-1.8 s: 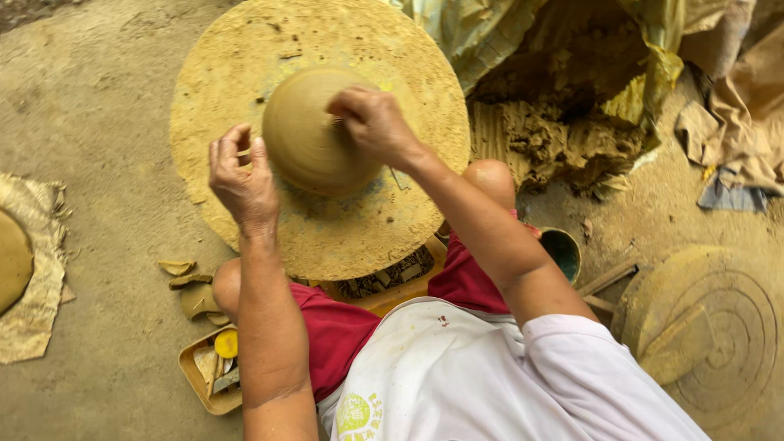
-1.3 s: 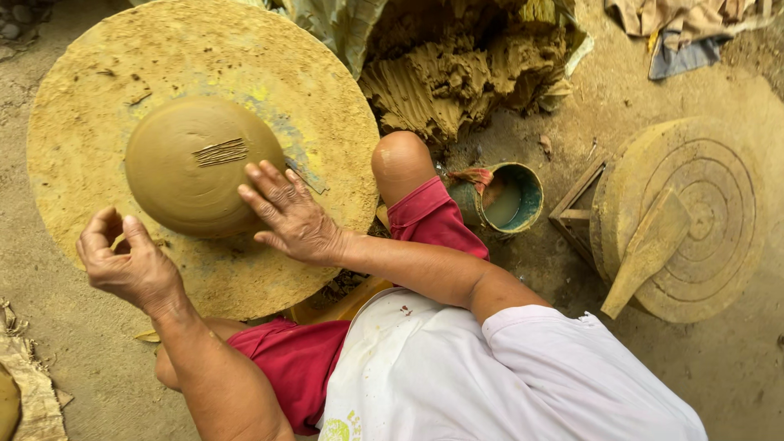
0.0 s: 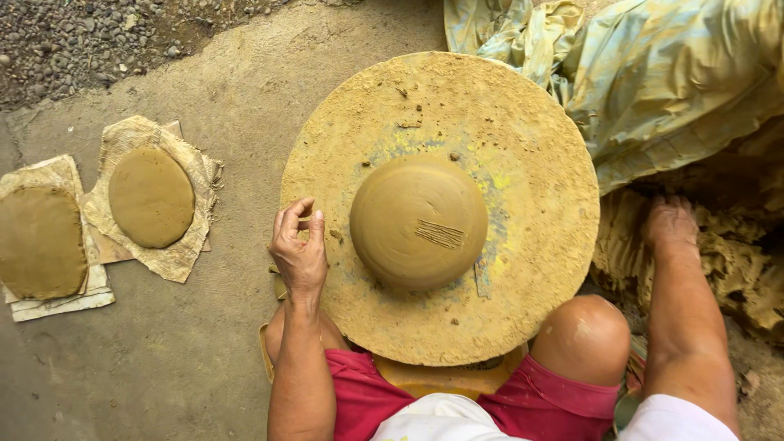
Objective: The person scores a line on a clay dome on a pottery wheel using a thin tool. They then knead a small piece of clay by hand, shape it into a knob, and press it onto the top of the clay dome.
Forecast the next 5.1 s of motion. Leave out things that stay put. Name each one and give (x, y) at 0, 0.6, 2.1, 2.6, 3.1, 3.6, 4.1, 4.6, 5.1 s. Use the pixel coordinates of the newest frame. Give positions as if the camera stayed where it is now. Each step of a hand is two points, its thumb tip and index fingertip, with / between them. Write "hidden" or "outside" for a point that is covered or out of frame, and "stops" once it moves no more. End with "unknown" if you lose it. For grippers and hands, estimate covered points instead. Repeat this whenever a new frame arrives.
small clay lump: hidden hidden (429, 421) (437, 398) (435, 395) (440, 412) (432, 382) (434, 387) (439, 388)
left hand: (317, 212)/(308, 199) (318, 219)/(309, 205) outside/(421, 397) (425, 415)/(419, 386) outside/(416, 390) outside/(428, 385) (423, 401)/(426, 374) (435, 404)/(431, 364) (435, 395)/(435, 369)
right hand: (651, 207)/(655, 190) (661, 245)/(656, 247) (444, 438)/(451, 384) (463, 404)/(457, 377) (464, 385)/(460, 354) (446, 428)/(447, 372) (460, 391)/(450, 367) (444, 402)/(443, 380) (441, 396)/(444, 380)

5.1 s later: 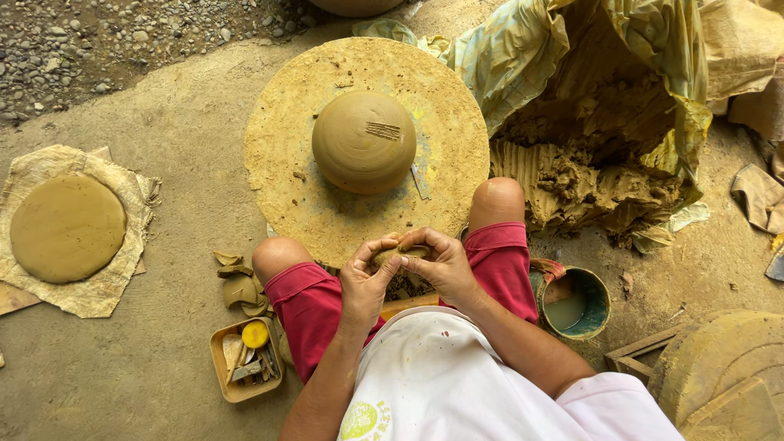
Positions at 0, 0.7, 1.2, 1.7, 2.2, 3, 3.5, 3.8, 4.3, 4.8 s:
left hand: (398, 257)/(394, 241) (396, 254)/(386, 237) (401, 270)/(374, 224) (396, 254)/(392, 238) (398, 268)/(390, 246) (389, 261)/(382, 238) (389, 256)/(381, 236) (385, 279)/(371, 233) (374, 259)/(366, 239) (378, 261)/(372, 242)
right hand: (403, 260)/(402, 247) (416, 250)/(399, 243) (414, 264)/(408, 224) (409, 263)/(399, 243) (402, 270)/(397, 249) (405, 261)/(397, 247) (407, 282)/(396, 247) (414, 276)/(397, 252) (410, 263)/(417, 229) (398, 282)/(399, 267)

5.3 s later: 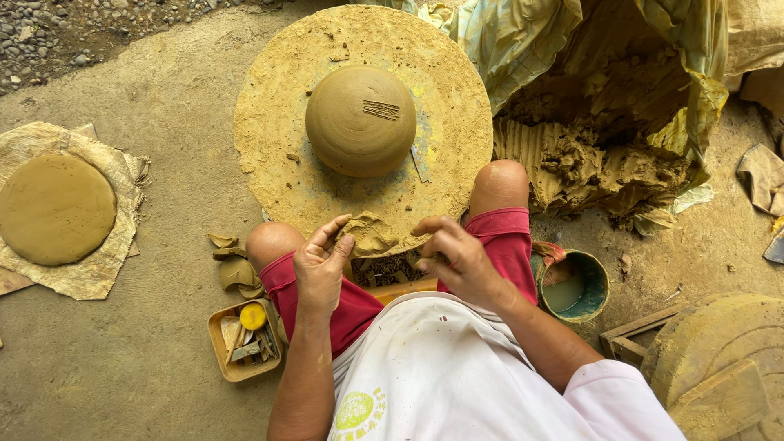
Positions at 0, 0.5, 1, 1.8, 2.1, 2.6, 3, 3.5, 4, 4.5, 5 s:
small clay lump: (370, 234) (358, 232) (392, 238) (383, 219) (398, 222) (396, 239) (392, 242) (392, 233) (394, 243) (390, 244) (386, 253)
left hand: (352, 237)/(347, 217) (342, 239)/(334, 218) (373, 242)/(371, 216) (386, 249)/(352, 199) (392, 251)/(349, 203) (393, 244)/(389, 223) (400, 269)/(380, 212) (394, 254)/(371, 207) (401, 258)/(389, 227) (404, 261)/(378, 216) (397, 264)/(359, 210)
right hand: (417, 268)/(428, 259) (452, 309)/(443, 306) (411, 268)/(400, 204) (399, 242)/(399, 202) (397, 248)/(392, 200) (401, 245)/(395, 226) (405, 267)/(390, 220) (406, 247)/(395, 216) (404, 261)/(396, 222) (410, 240)/(398, 219) (405, 263)/(393, 234)

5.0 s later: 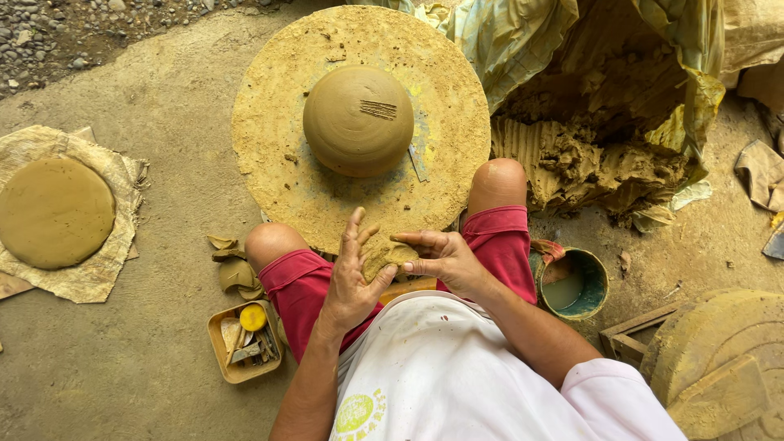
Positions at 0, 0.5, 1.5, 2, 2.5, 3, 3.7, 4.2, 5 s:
small clay lump: (387, 255) (390, 245) (395, 255) (405, 267) (365, 252) (390, 243) (408, 239) (423, 247) (410, 241)
left hand: (397, 266)/(360, 212) (383, 262)/(374, 233) (402, 273)/(388, 237) (403, 287)/(400, 253) (366, 260)/(361, 234) (391, 259)/(392, 226) (423, 254)/(391, 213) (421, 263)/(414, 228) (395, 243)/(392, 222)
right hand: (406, 265)/(394, 235) (414, 250)/(404, 227) (411, 268)/(401, 231) (415, 274)/(410, 254) (560, 216)/(569, 186) (571, 169)/(605, 143) (440, 247)/(425, 210) (423, 267)/(424, 232) (418, 256)/(421, 227)

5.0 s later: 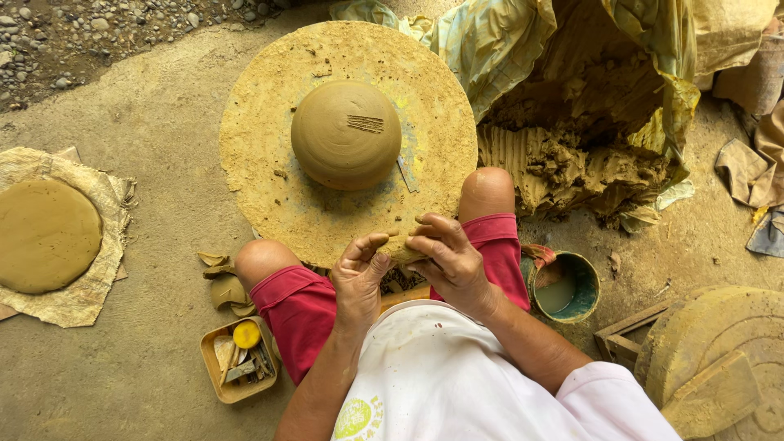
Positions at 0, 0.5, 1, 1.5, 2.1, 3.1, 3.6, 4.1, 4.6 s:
small clay lump: (402, 250) (399, 256) (407, 249) (450, 184) (368, 121) (369, 124) (372, 130) (361, 132) (361, 132)
left hand: (387, 253)/(383, 232) (382, 251)/(383, 231) (392, 257)/(382, 229) (411, 296)/(393, 246) (400, 290)/(382, 244) (379, 274)/(354, 235) (362, 262)/(336, 227) (353, 232)/(329, 200) (376, 173)/(331, 140)
right hand: (410, 265)/(412, 236) (420, 267)/(416, 249) (416, 264)/(417, 240) (461, 201)/(450, 179) (380, 137)/(377, 111) (378, 146)/(398, 106) (386, 152)/(390, 135) (417, 161)/(424, 140) (379, 179)/(379, 143)

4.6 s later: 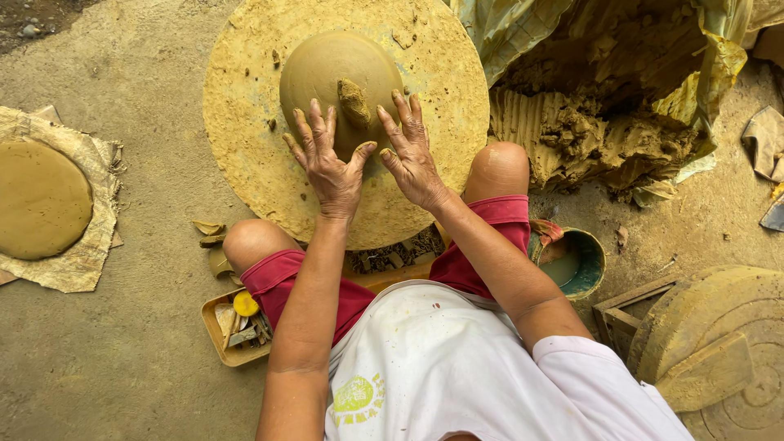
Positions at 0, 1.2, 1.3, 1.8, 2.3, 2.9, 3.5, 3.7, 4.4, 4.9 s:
left hand: (375, 145)/(324, 106) (368, 143)/(341, 112) (367, 139)/(341, 108) (374, 133)/(344, 90) (352, 131)/(307, 93) (373, 116)/(320, 59) (357, 121)/(299, 73) (353, 128)/(319, 83) (372, 138)/(317, 82) (355, 188)/(318, 154)
right hand: (379, 154)/(379, 110) (361, 155)/(361, 105) (364, 150)/(361, 103) (375, 125)/(362, 86) (366, 133)/(363, 85) (379, 98)/(378, 45) (380, 91)/(372, 40) (386, 118)/(388, 81) (376, 148)/(374, 115) (379, 139)/(375, 105)

